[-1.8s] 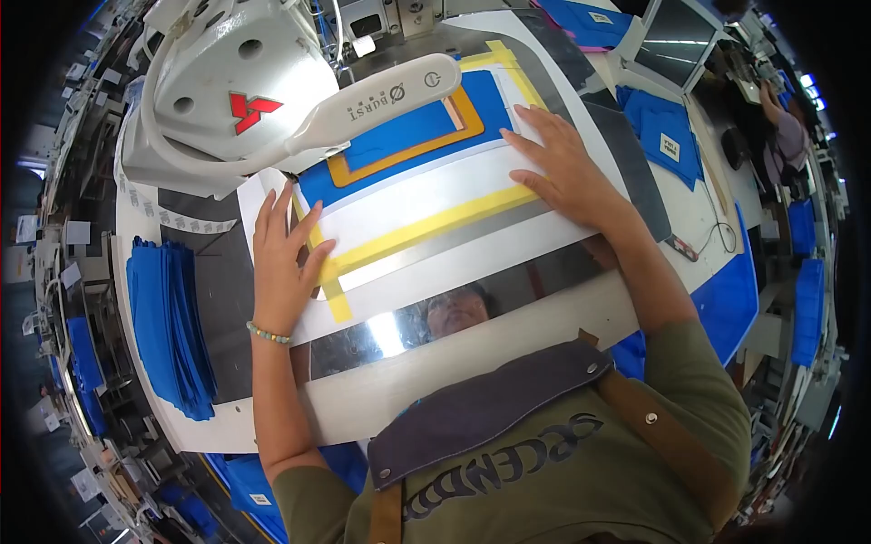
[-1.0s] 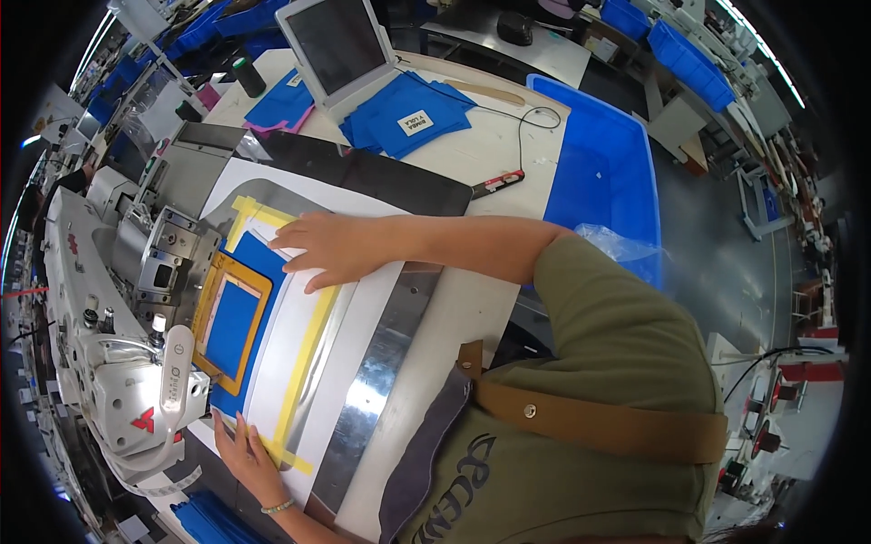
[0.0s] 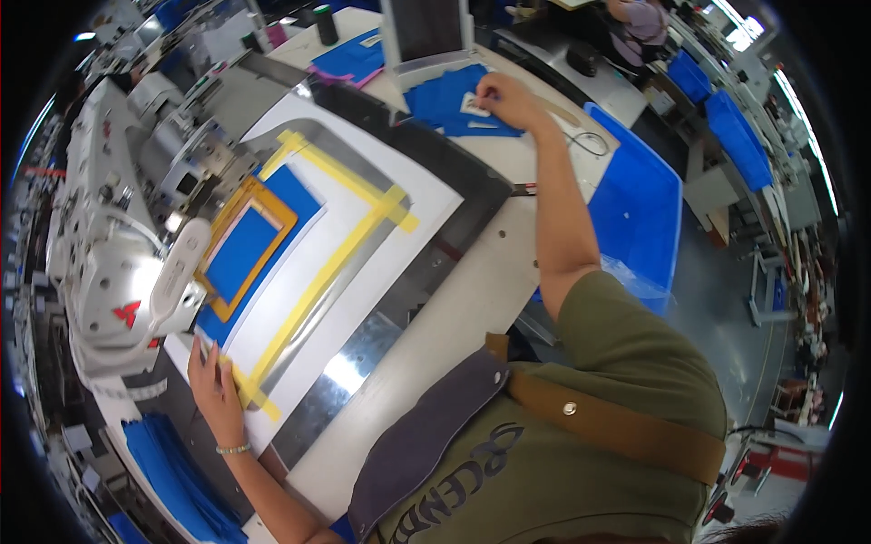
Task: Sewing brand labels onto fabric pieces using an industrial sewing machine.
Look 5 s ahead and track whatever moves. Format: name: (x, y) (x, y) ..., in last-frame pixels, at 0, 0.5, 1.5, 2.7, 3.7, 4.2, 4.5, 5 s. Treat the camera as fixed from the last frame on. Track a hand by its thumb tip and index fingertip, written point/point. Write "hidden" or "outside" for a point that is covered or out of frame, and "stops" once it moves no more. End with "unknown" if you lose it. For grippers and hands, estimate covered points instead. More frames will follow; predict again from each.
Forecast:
small blue fabric piece with label: (470, 101) (237, 243) (241, 248) (239, 249) (233, 238) (238, 241) (241, 258) (251, 282)
left hand: (222, 365)/(213, 344) (207, 337)/(194, 310) (201, 299)/(191, 293) (198, 306)/(195, 290) (202, 312)/(191, 295) (189, 323)/(183, 307) (184, 328)/(183, 313) (207, 345)/(204, 329)
right hand: (474, 102)/(481, 96) (248, 225)/(232, 227) (249, 276)/(233, 294) (251, 284)/(233, 299) (244, 278)/(230, 291) (235, 282)/(226, 279) (241, 297)/(231, 291) (262, 290)/(248, 283)

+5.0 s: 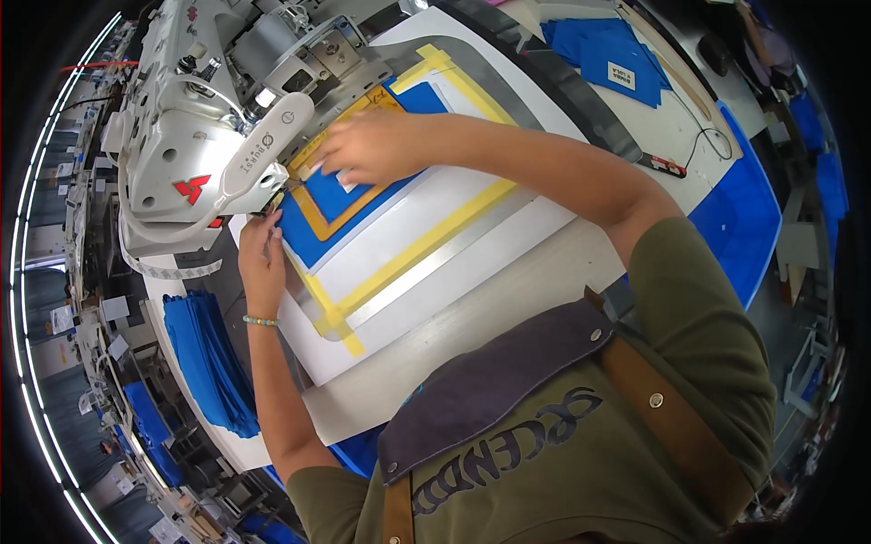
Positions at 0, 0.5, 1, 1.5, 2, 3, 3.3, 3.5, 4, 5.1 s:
small blue fabric piece with label: (340, 174) (350, 164) (338, 169) (315, 186) (292, 209) (279, 226) (278, 224) (275, 225) (274, 216) (274, 204)
left hand: (276, 231)/(276, 214) (372, 215)/(368, 181) (382, 206)/(377, 170) (371, 208)/(361, 176) (346, 221)/(336, 195) (334, 251)/(330, 214) (334, 257)/(331, 220) (334, 253)/(329, 217) (327, 229)/(321, 199) (241, 233)/(221, 217)
right hand: (351, 185)/(336, 174) (406, 149)/(388, 136) (400, 155)/(380, 141) (379, 168)/(363, 156) (355, 187)/(345, 175) (370, 220)/(347, 223) (367, 223)/(344, 224) (367, 222)/(344, 224) (371, 204)/(351, 203) (364, 186)/(353, 185)

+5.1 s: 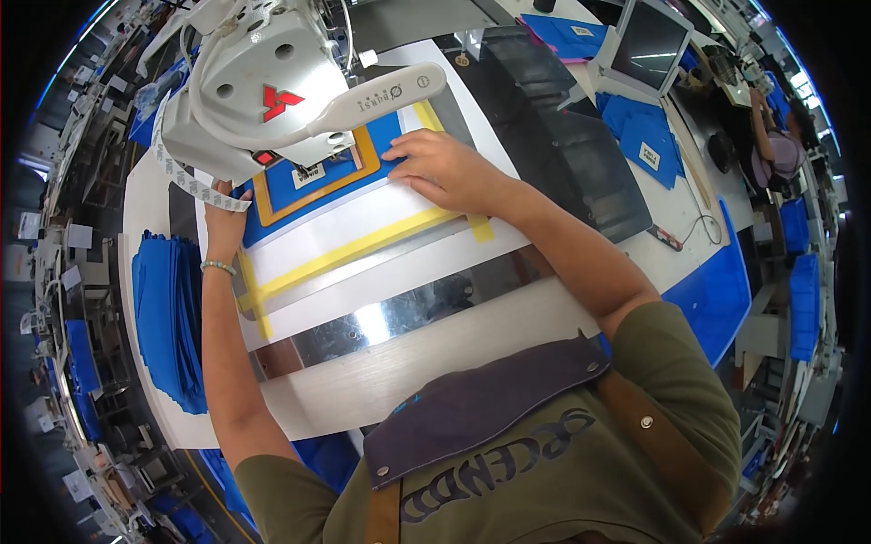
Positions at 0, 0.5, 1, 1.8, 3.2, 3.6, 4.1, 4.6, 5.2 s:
blue fabric panel: (321, 177) (321, 177) (397, 152) (179, 427) hidden hidden hidden hidden hidden
small blue fabric piece with label: (310, 170) (310, 170) (391, 132) (191, 436) hidden hidden hidden hidden hidden
translucent white strip: hidden hidden hidden (439, 123) (455, 179) (401, 216) (391, 196) (391, 137) (386, 143)
left hand: (247, 193)/(232, 170) (249, 209)/(241, 187) (319, 180)/(303, 166) (124, 474)/(117, 470) (344, 204)/(337, 188) (405, 221)/(396, 182) (385, 212)/(380, 215) (370, 221)/(359, 184) (370, 217)/(342, 180)
right hand: (406, 183)/(394, 179) (477, 127)/(462, 120) (434, 179)/(434, 170) (451, 138)/(449, 135) (435, 161)/(441, 177) (404, 211)/(424, 215) (391, 196)/(383, 185) (391, 126)/(379, 127) (372, 142)/(362, 135)

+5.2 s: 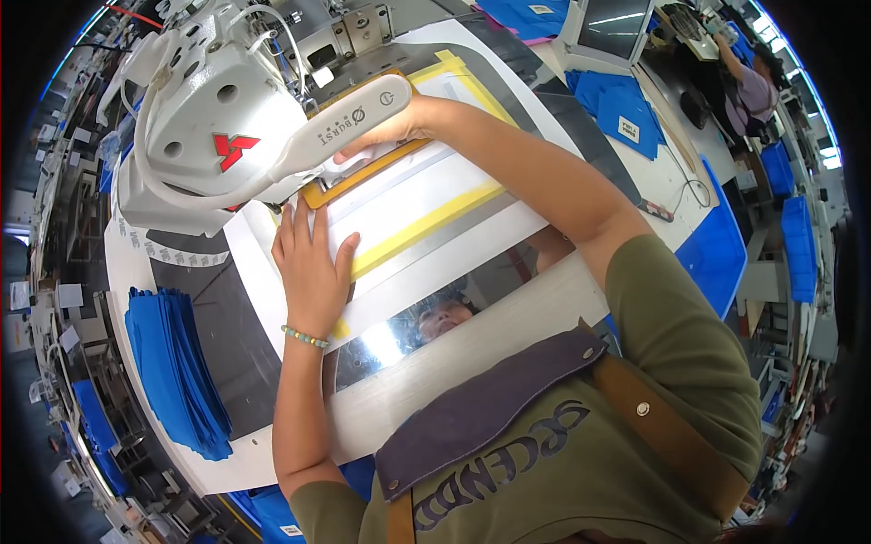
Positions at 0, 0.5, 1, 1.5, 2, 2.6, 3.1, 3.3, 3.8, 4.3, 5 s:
translucent white strip: (357, 159) (345, 162) (362, 148) (365, 140) (366, 140) (367, 141) (370, 139) (370, 143) (368, 140) (360, 151) (360, 151)
blue fabric panel: hidden hidden hidden hidden hidden hidden hidden hidden hidden (159, 349) (75, 325)
left hand: (353, 238)/(318, 205) (352, 237)/(318, 204) (350, 235)/(319, 202) (349, 231)/(319, 200) (354, 230)/(319, 201) (355, 230)/(320, 202) (355, 228)/(321, 199) (358, 227)/(324, 200) (370, 224)/(332, 198) (173, 341)/(161, 344) (90, 363)/(89, 360)
right hand: (342, 161)/(331, 155) (350, 179)/(341, 169) (401, 140)/(394, 132) (415, 124)/(405, 126) (416, 130)/(406, 130) (416, 118)/(407, 118) (417, 119)/(405, 124) (359, 122)/(356, 123) (402, 128)/(403, 131) (383, 430)/(363, 478) (416, 314)/(392, 328)

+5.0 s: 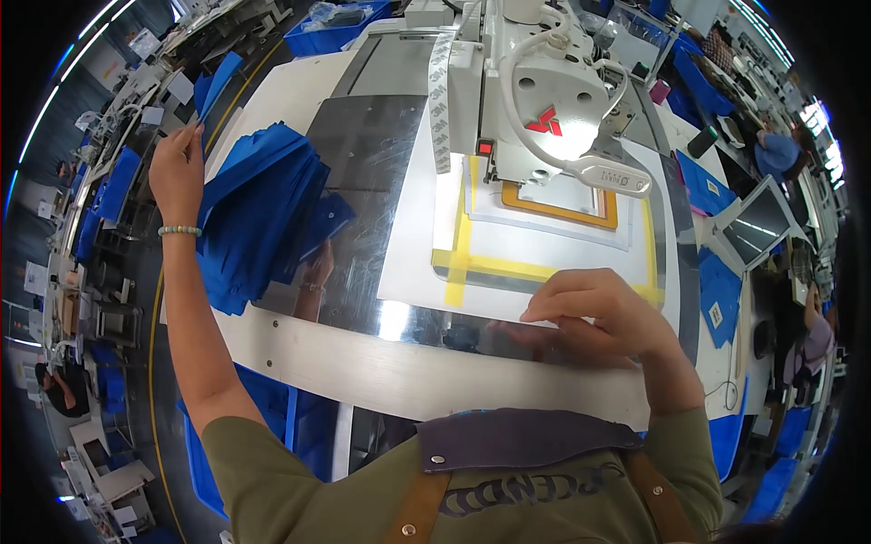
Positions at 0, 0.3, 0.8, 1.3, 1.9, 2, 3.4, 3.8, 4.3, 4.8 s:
blue fabric panel: (215, 92) (304, 193) (300, 198) (318, 228) (378, 302) (375, 302) (390, 238) (392, 224) (486, 187) (549, 193)
left hand: (197, 131)/(195, 129) (313, 216)/(315, 204) (280, 207)/(277, 192) (242, 193)/(240, 182) (431, 314)/(439, 293) (427, 309)/(436, 284) (337, 328)/(343, 309) (332, 303)/(337, 282) (408, 212)/(426, 199) (469, 220)/(484, 210)
right hand: (551, 323)/(529, 321) (479, 295)/(455, 286) (348, 222)/(337, 213) (405, 260)/(403, 254) (460, 301)/(462, 295) (461, 300)/(463, 295) (467, 244)/(465, 238) (474, 242)/(473, 238) (565, 240)/(564, 234) (621, 242)/(621, 241)

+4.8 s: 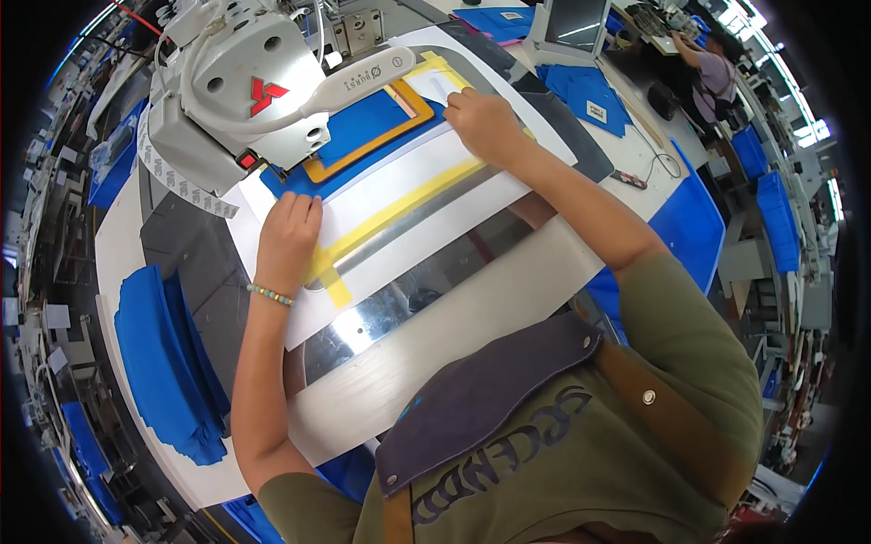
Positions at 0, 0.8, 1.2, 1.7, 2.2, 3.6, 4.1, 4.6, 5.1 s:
left hand: (309, 221)/(313, 201) (310, 228)/(300, 200) (303, 232)/(297, 206) (299, 237)/(292, 210) (293, 237)/(286, 212) (304, 250)/(296, 213) unknown
right hand: (455, 123)/(454, 122) (460, 123)/(441, 107) (455, 136)/(441, 118) (453, 149)/(440, 126) (466, 139)/(452, 124) (436, 95)/(427, 81) (411, 82)/(413, 72) (460, 148)/(446, 127) (459, 149)/(444, 129)

